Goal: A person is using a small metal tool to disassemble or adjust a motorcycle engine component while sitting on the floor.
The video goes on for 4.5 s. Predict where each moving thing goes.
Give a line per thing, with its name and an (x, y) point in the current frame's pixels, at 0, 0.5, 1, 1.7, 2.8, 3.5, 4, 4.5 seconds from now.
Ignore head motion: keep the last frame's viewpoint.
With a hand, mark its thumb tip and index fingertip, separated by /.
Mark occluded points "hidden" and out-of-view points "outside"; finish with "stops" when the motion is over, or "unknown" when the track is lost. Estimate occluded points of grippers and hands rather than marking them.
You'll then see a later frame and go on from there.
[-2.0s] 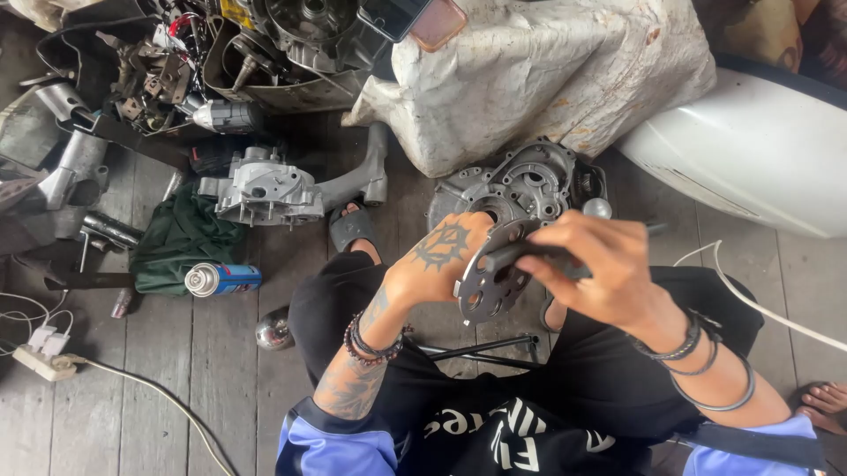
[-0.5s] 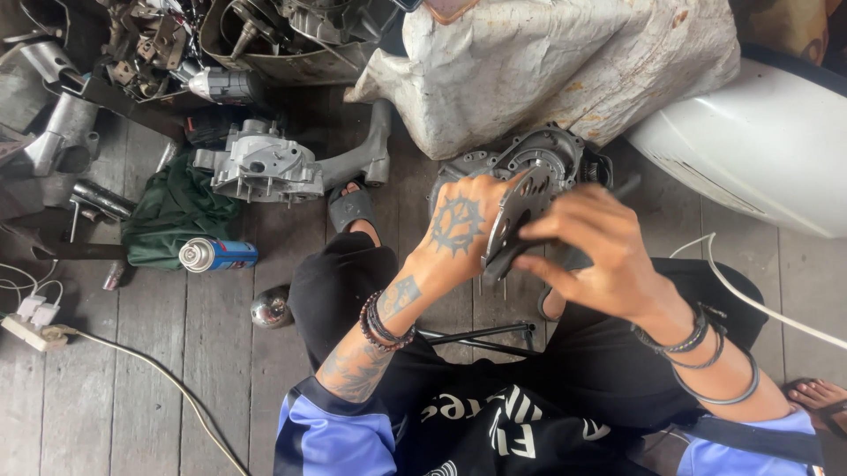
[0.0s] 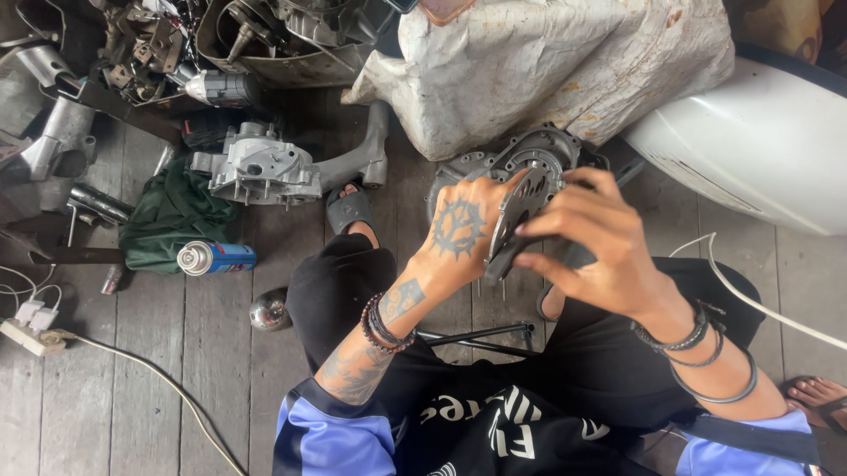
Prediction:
round metal plate with hub: (517, 216) (517, 211) (515, 210) (519, 211) (576, 208) (555, 218) stops
long curved black strip tool: (566, 218) (568, 214) (569, 214) (573, 214) (705, 228) (649, 221) (654, 217) (656, 217)
left hand: (556, 260)/(521, 188) (532, 227)/(515, 195) (552, 257)/(512, 205) (550, 241)/(512, 199) (546, 199)/(539, 155) (544, 183)/(532, 189) (530, 170)/(524, 178) (533, 171)/(525, 173)
right hand: (510, 259)/(522, 238) (511, 252)/(523, 230) (515, 247)/(527, 228) (518, 244)/(531, 224) (629, 193)/(623, 202) (585, 195)/(590, 211) stops

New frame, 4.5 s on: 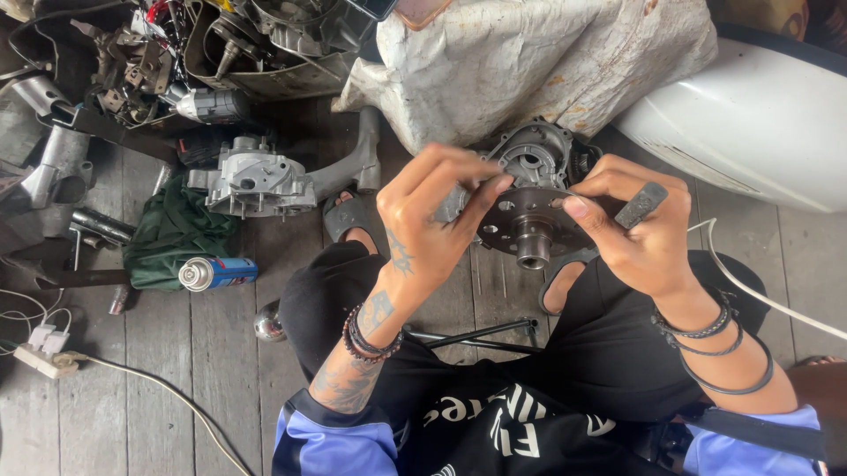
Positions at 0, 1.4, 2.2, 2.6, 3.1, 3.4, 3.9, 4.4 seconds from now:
long curved black strip tool: (635, 209) (641, 171) (648, 169) stops
left hand: (505, 172)/(497, 174) (524, 196)/(539, 184) (517, 198)/(504, 237) (515, 200)/(536, 195) (512, 199)/(520, 223) (513, 201)/(526, 217) (511, 202)/(533, 194) (509, 200)/(536, 184)
right hand: (568, 194)/(571, 209) (562, 195)/(591, 171) (566, 192)/(601, 167) (556, 203)/(588, 176) (560, 196)/(596, 170) (564, 195)/(599, 170) (558, 202)/(596, 175) (547, 206)/(596, 182)

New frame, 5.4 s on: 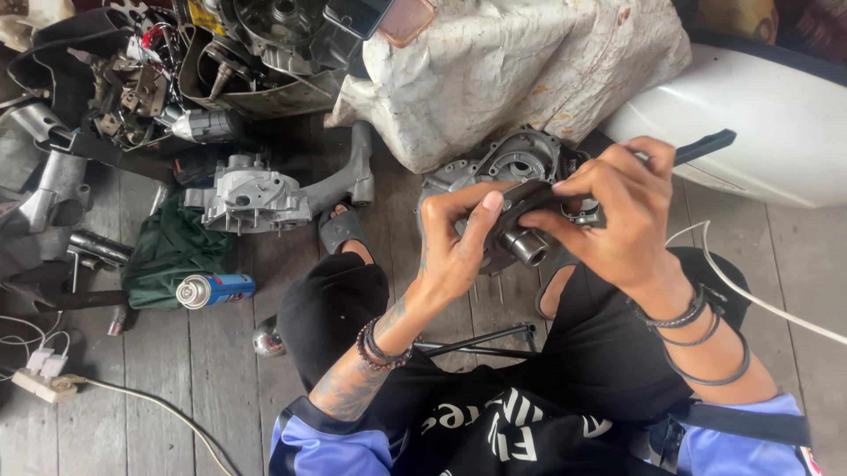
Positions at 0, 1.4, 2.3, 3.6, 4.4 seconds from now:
round metal plate with hub: (512, 231) (512, 220) (515, 219) (516, 206) (509, 202)
long curved black strip tool: (615, 180) (623, 161) (619, 161) (600, 168) (595, 167)
left hand: (495, 193)/(524, 190) (500, 178)/(537, 179) (502, 179)/(538, 176) (513, 183)/(541, 176) (509, 170)/(536, 178)
right hand: (520, 219)/(566, 193) (542, 184)/(581, 159) (509, 215)/(553, 179) (493, 220)/(538, 202) (497, 211)/(534, 200)

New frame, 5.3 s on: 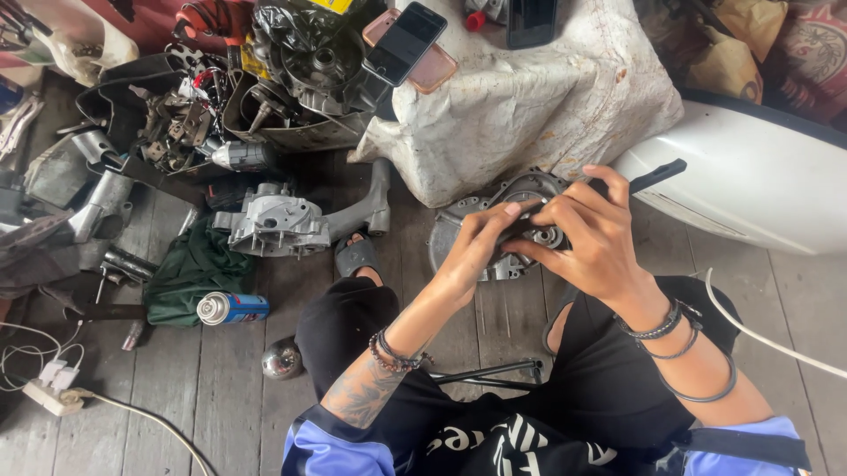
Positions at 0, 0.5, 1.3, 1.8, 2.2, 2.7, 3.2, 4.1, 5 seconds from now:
left hand: (522, 193)/(542, 206) (522, 196)/(516, 214) (535, 183)/(539, 207) (525, 192)/(545, 202) (517, 198)/(548, 204) (514, 200)/(544, 200) (513, 199)/(542, 198) (514, 201)/(542, 198) (520, 205)/(548, 206)
right hand: (506, 237)/(541, 225) (509, 236)/(544, 225) (512, 234)/(548, 223) (519, 234)/(553, 222) (523, 232)/(558, 220) (509, 242)/(542, 227) (509, 245)/(542, 225) (507, 241)/(540, 222) (516, 232)/(550, 220)

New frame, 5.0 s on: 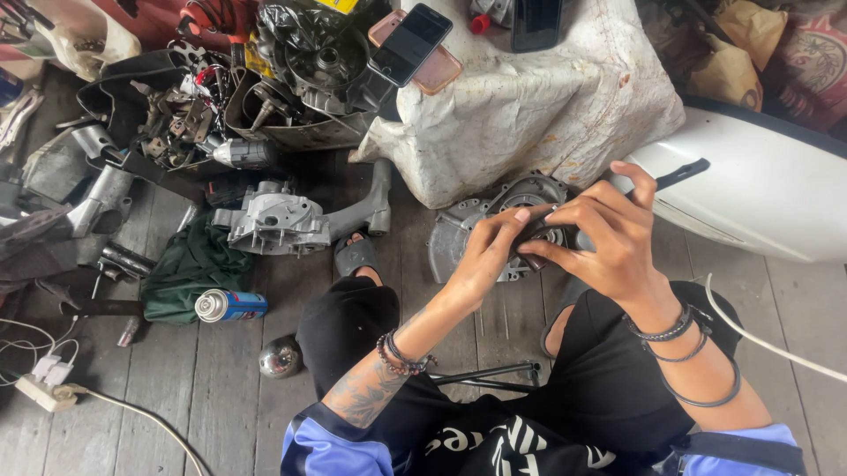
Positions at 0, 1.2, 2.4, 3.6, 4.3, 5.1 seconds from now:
right hand: (519, 233)/(554, 222) (519, 233)/(553, 221) (521, 230)/(551, 218) (521, 230)/(552, 218) (520, 230)/(549, 200) (520, 232)/(549, 193)

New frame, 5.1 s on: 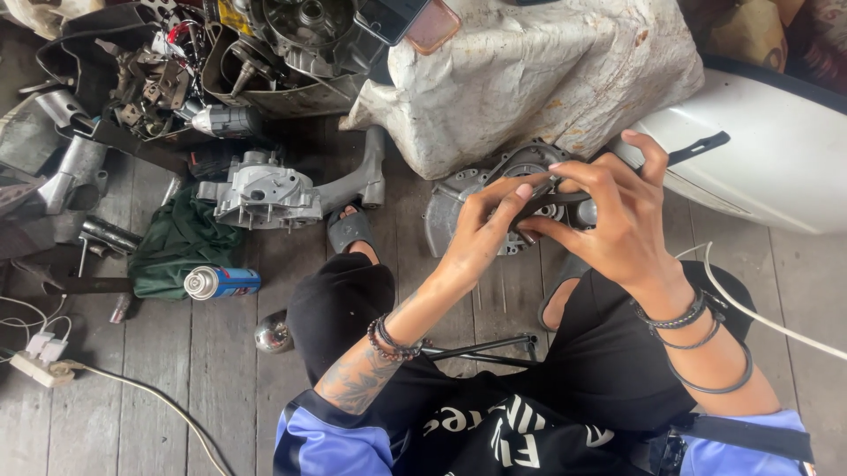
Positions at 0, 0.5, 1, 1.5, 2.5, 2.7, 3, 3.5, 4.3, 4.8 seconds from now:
long curved black strip tool: (622, 180) (630, 182) (622, 180) (624, 184) (627, 181) (642, 176) (640, 176) (621, 180) (623, 178) (626, 175)
left hand: (526, 185)/(551, 175) (532, 188)/(559, 184) (524, 181)/(548, 173) (531, 188)/(554, 177) (528, 187)/(554, 182) (528, 187)/(554, 208) (527, 186)/(555, 206) (527, 186)/(554, 177) stops
right hand: (522, 212)/(556, 170) (523, 216)/(563, 172) (521, 214)/(552, 164) (518, 222)/(551, 174) (521, 227)/(560, 169) (528, 214)/(581, 158) (528, 215)/(579, 158) (517, 225)/(555, 169) (517, 221)/(555, 169) (522, 214)/(561, 162)

